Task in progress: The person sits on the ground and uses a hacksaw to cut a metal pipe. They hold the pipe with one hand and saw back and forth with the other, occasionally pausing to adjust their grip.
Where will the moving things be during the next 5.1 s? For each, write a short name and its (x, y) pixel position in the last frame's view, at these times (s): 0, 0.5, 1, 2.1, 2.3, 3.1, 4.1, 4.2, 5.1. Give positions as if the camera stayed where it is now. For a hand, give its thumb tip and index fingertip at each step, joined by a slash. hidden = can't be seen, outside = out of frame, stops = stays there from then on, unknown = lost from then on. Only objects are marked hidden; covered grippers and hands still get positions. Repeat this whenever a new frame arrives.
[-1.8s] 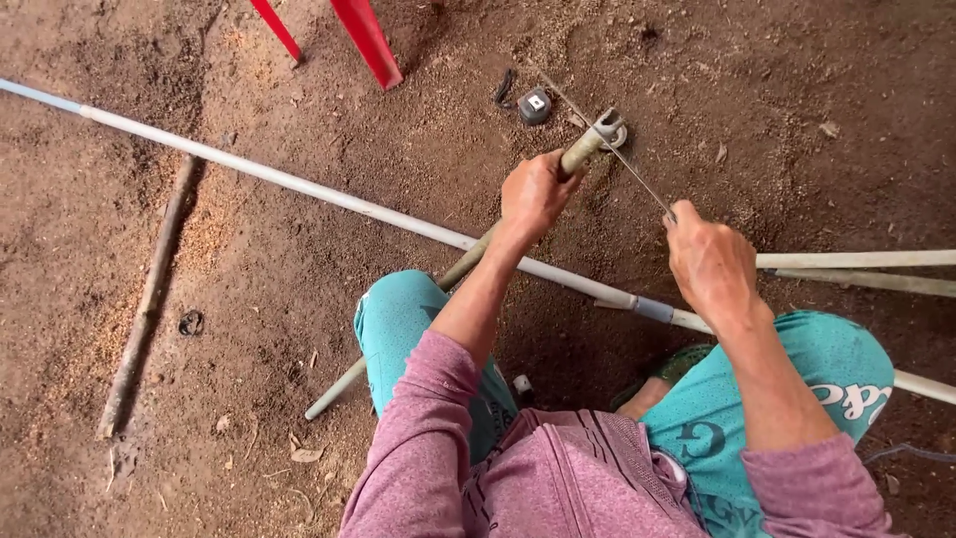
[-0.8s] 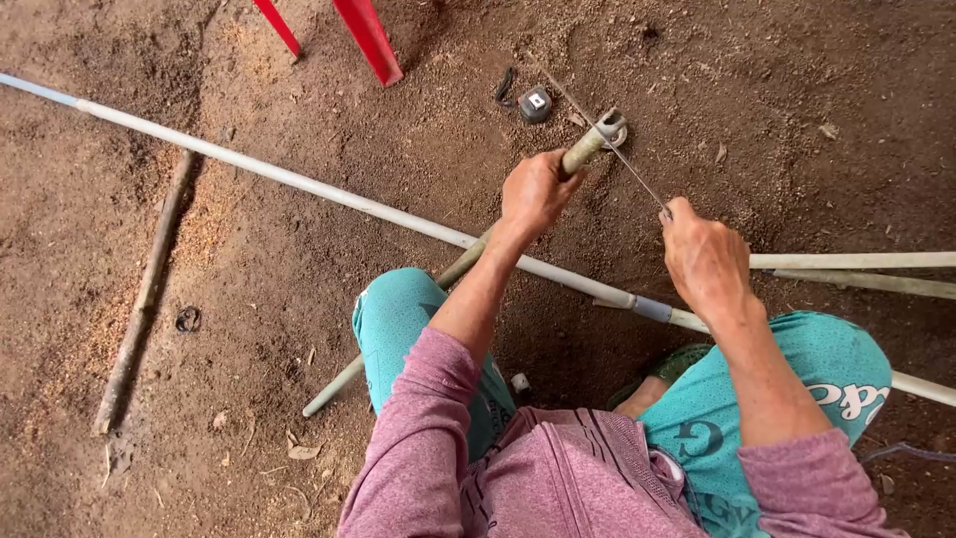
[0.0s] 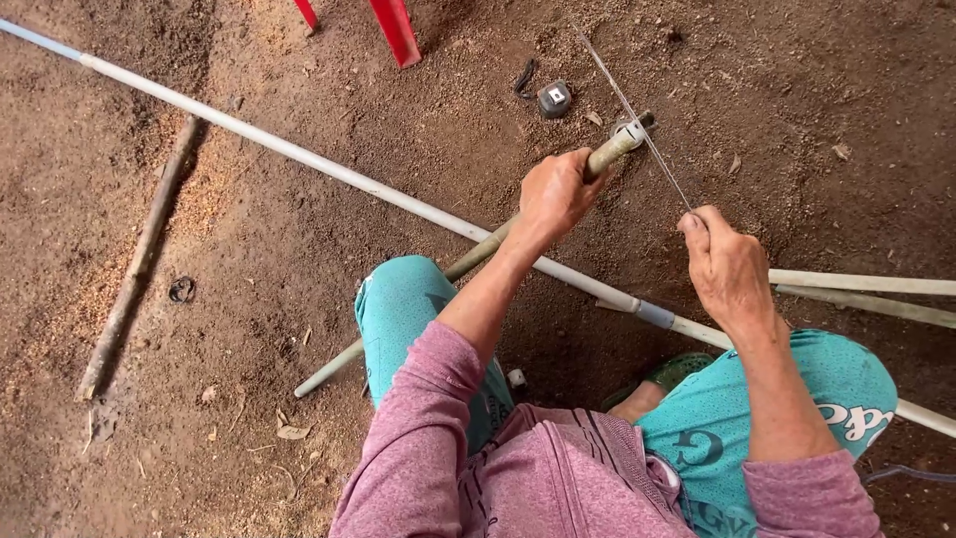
hacksaw blade with wrapped handle: (641, 127) (632, 138) (634, 137) (623, 131) (626, 136) (622, 128) (625, 136) (627, 133) (618, 126)
left hand: (597, 179)/(590, 183) (596, 178)/(588, 180) (598, 182)/(595, 186) (595, 182)/(593, 185) (595, 179)/(594, 183) (593, 179)/(593, 182) (599, 188)/(597, 193) stops
right hand: (696, 216)/(685, 230) (687, 218)/(687, 229) (688, 224)/(686, 220) (690, 220)/(683, 217) (691, 223)/(685, 222) (684, 211)/(680, 211) (686, 220)/(680, 214) (684, 216)/(679, 212) (679, 213)/(674, 207)

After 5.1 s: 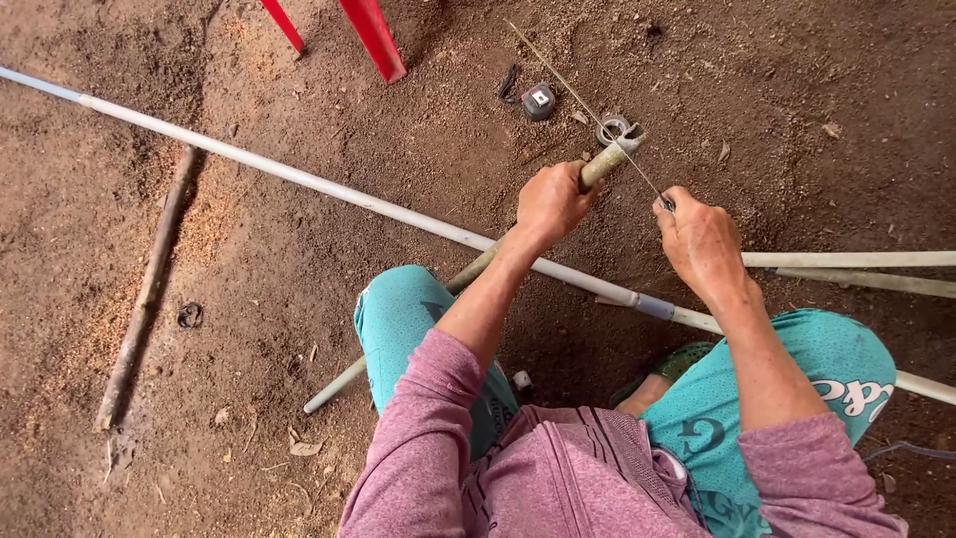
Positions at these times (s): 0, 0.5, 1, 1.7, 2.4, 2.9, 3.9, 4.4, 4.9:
greenish-grey pipe with notched end: (475, 269) (454, 255) (436, 279) (417, 293) (409, 279) (410, 278) (417, 273) stops
hacksaw blade with wrapped handle: (600, 124) (669, 127) (604, 125) (554, 137) (537, 141) (537, 130) (549, 140) stops
left hand: (586, 193)/(588, 191) (559, 170)/(555, 173) (567, 171)/(551, 176) (579, 178)/(566, 171) (550, 151)/(547, 138) (555, 152)/(551, 143) (562, 157)/(559, 144) (558, 145)/(552, 131) (560, 150)/(557, 138)
right hand: (667, 205)/(663, 200) (649, 220)/(629, 226) (602, 218)/(583, 223) (564, 241)/(547, 247) (579, 271)/(570, 275) (575, 273)/(569, 269) (574, 248)/(564, 237) (562, 272)/(565, 278) (569, 267)/(566, 266)

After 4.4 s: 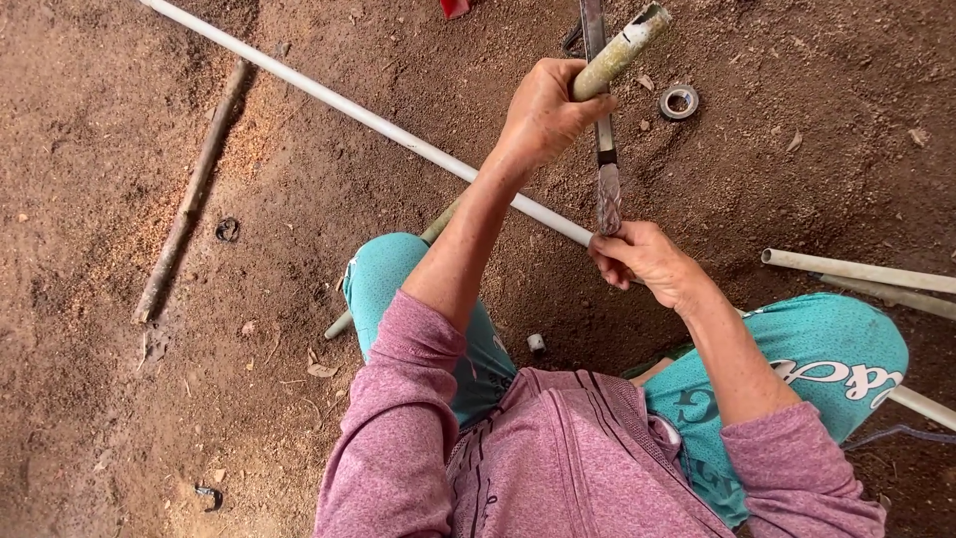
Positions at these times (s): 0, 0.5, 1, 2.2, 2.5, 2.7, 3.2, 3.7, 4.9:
greenish-grey pipe with notched end: (447, 220) (448, 221) (460, 214) (464, 213) (464, 214) (465, 214) (471, 223) (462, 237) (511, 233)
hacksaw blade with wrapped handle: (600, 102) (604, 105) (608, 106) (606, 106) (608, 110) (610, 112) (616, 100) (624, 113) (667, 70)
left hand: (613, 108)/(610, 91) (615, 114)/(614, 100) (618, 109)/(613, 104) (614, 108)/(610, 104) (617, 110)/(614, 107) (616, 114)/(615, 112) (623, 132)/(622, 130) (631, 149)/(630, 140) (657, 161)/(649, 158)
right hand: (595, 246)/(597, 254) (603, 243)/(600, 241) (592, 214)/(616, 208) (631, 200)/(623, 190) (616, 221)/(602, 229) (617, 218)/(603, 224) (624, 198)/(606, 180) (627, 190)/(604, 200) (711, 162)/(712, 166)

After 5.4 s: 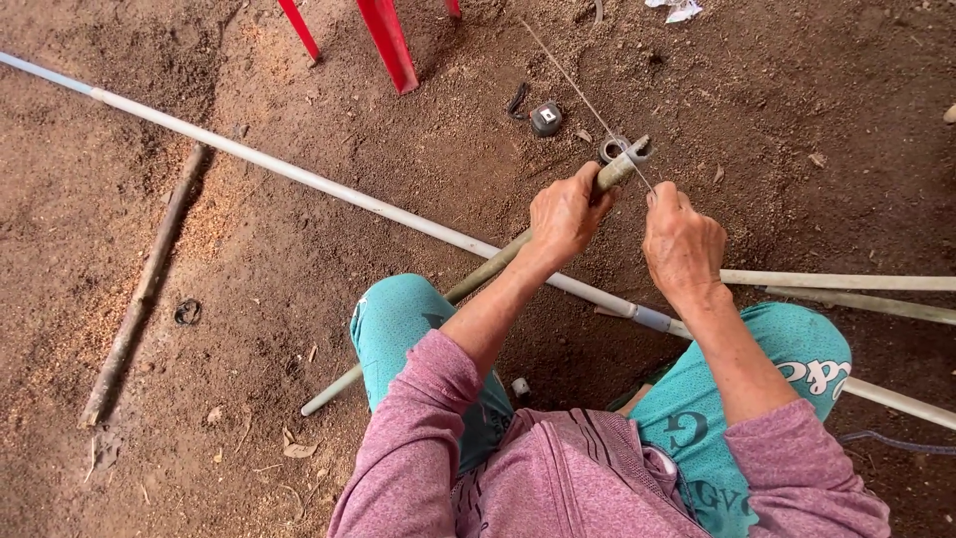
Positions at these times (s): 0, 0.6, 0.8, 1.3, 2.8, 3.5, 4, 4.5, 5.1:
greenish-grey pipe with notched end: (482, 273) (486, 272) (478, 269) (488, 276) (481, 267) (471, 257) (472, 258) (463, 242) (459, 273)
hacksaw blade with wrapped handle: (605, 126) (608, 129) (609, 137) (603, 127) (618, 125) (616, 121) (613, 133) (645, 138) (607, 139)
left hand: (605, 195)/(596, 189) (605, 193)/(598, 190) (600, 191)/(593, 186) (612, 203)/(602, 199) (606, 185)/(594, 185) (593, 171)/(582, 168) (591, 170)/(585, 169) (579, 151)/(570, 151) (619, 184)/(611, 180)
right hand: (657, 196)/(659, 200) (660, 197)/(661, 204) (662, 200)/(662, 208) (659, 195)/(657, 203) (670, 201)/(664, 207) (676, 210)/(671, 215) (673, 212)/(669, 216) (644, 215)/(626, 226) (608, 223)/(591, 231)

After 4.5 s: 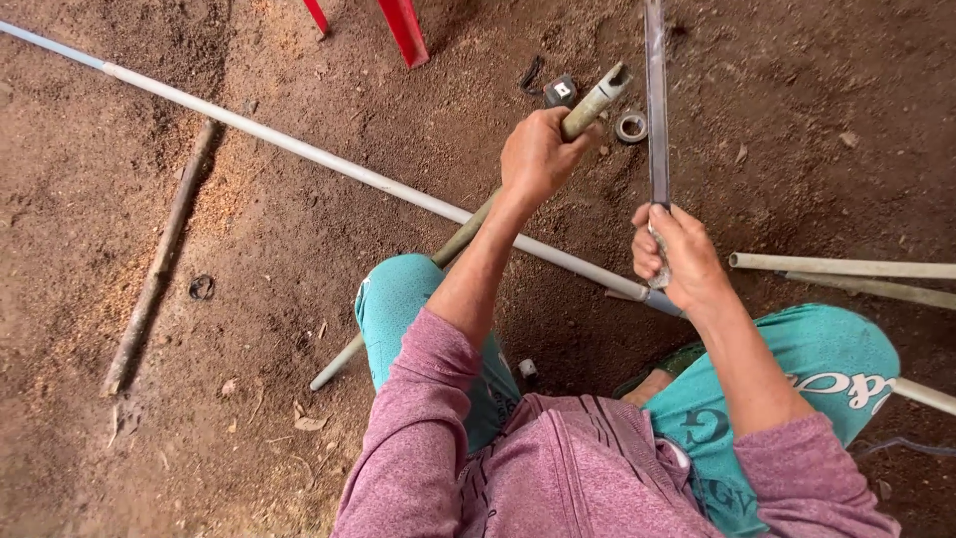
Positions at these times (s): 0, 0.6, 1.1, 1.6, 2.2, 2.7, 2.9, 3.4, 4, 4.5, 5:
greenish-grey pipe with notched end: (468, 232) (463, 263) (458, 255) (461, 255) (470, 255) (469, 261) (466, 262) (459, 265) (491, 264) stops
hacksaw blade with wrapped handle: (657, 127) (617, 128) (601, 133) (598, 126) (602, 126) (608, 133) (610, 135) (648, 135) (628, 100) (626, 109) (636, 129)
left hand: (588, 139)/(579, 140) (628, 174)/(620, 170) (603, 170)/(604, 152) (601, 172)/(604, 154) (602, 176)/(606, 165) (607, 182)/(611, 170) (612, 187)/(614, 173) (611, 186)/(609, 171) (626, 195)/(625, 191) (631, 203)/(628, 200) (632, 202)/(630, 200)
right hand: (654, 207)/(634, 218) (617, 214)/(598, 222) (590, 265)/(580, 264) (589, 262)/(586, 267) (592, 247)/(590, 252) (594, 227)/(585, 218) (609, 216)/(587, 217) (638, 202)/(618, 214) (680, 189)/(677, 193) (682, 194)/(680, 200) (687, 199)/(682, 205)

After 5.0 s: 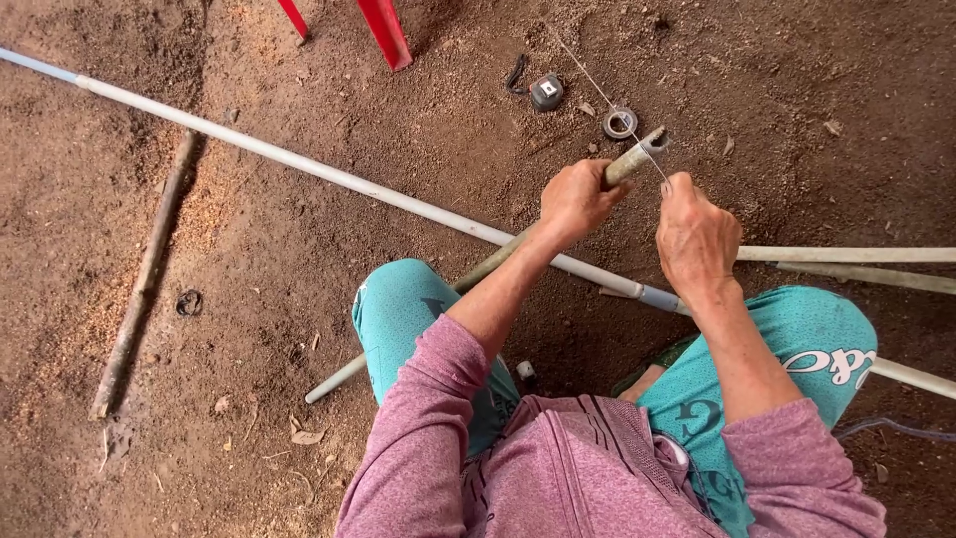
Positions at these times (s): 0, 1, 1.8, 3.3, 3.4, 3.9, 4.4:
hacksaw blade with wrapped handle: (620, 118) (617, 119) (641, 117) (637, 144) (635, 136) (640, 148) (643, 151)
right hand: (676, 186)/(671, 193) (673, 189)/(672, 200) (689, 194)/(685, 201) (680, 203)/(676, 210) (679, 199)/(674, 206) (684, 206)/(676, 213) (687, 206)/(681, 216)

